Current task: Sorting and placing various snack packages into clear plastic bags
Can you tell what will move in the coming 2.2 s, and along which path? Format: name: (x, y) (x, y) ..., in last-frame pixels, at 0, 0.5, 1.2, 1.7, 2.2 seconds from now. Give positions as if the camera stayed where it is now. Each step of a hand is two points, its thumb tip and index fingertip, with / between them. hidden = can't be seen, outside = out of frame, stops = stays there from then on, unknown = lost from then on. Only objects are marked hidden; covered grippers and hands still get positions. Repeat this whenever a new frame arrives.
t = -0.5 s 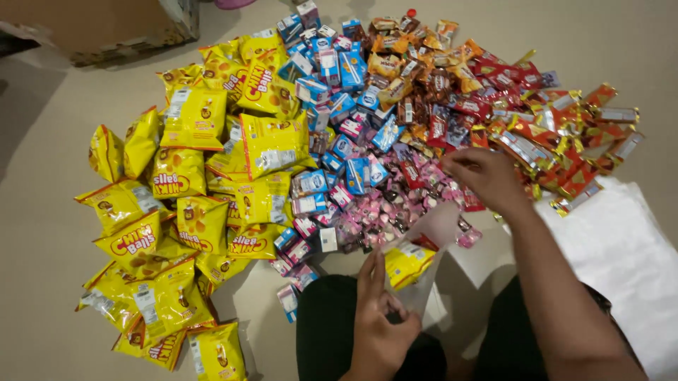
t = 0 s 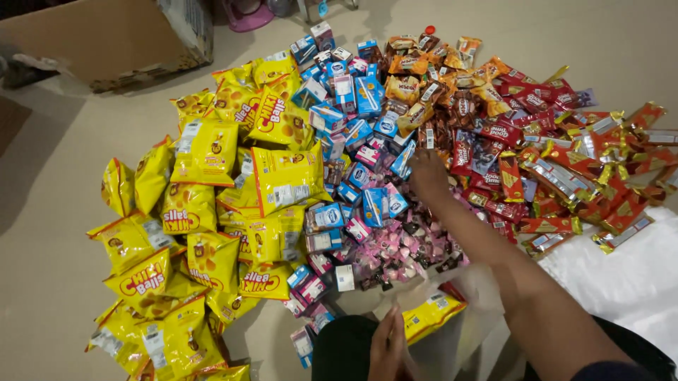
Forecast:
clear plastic bag with yellow snack pack: (440, 315) (440, 323) (442, 377) (433, 360) (431, 334)
left hand: (401, 325)/(398, 309) (422, 358)/(394, 314) outside/(398, 362) outside/(388, 325) outside/(388, 296)
right hand: (418, 175)/(410, 165) (435, 138)/(434, 153) outside outside/(460, 364) (577, 329)/(579, 305)

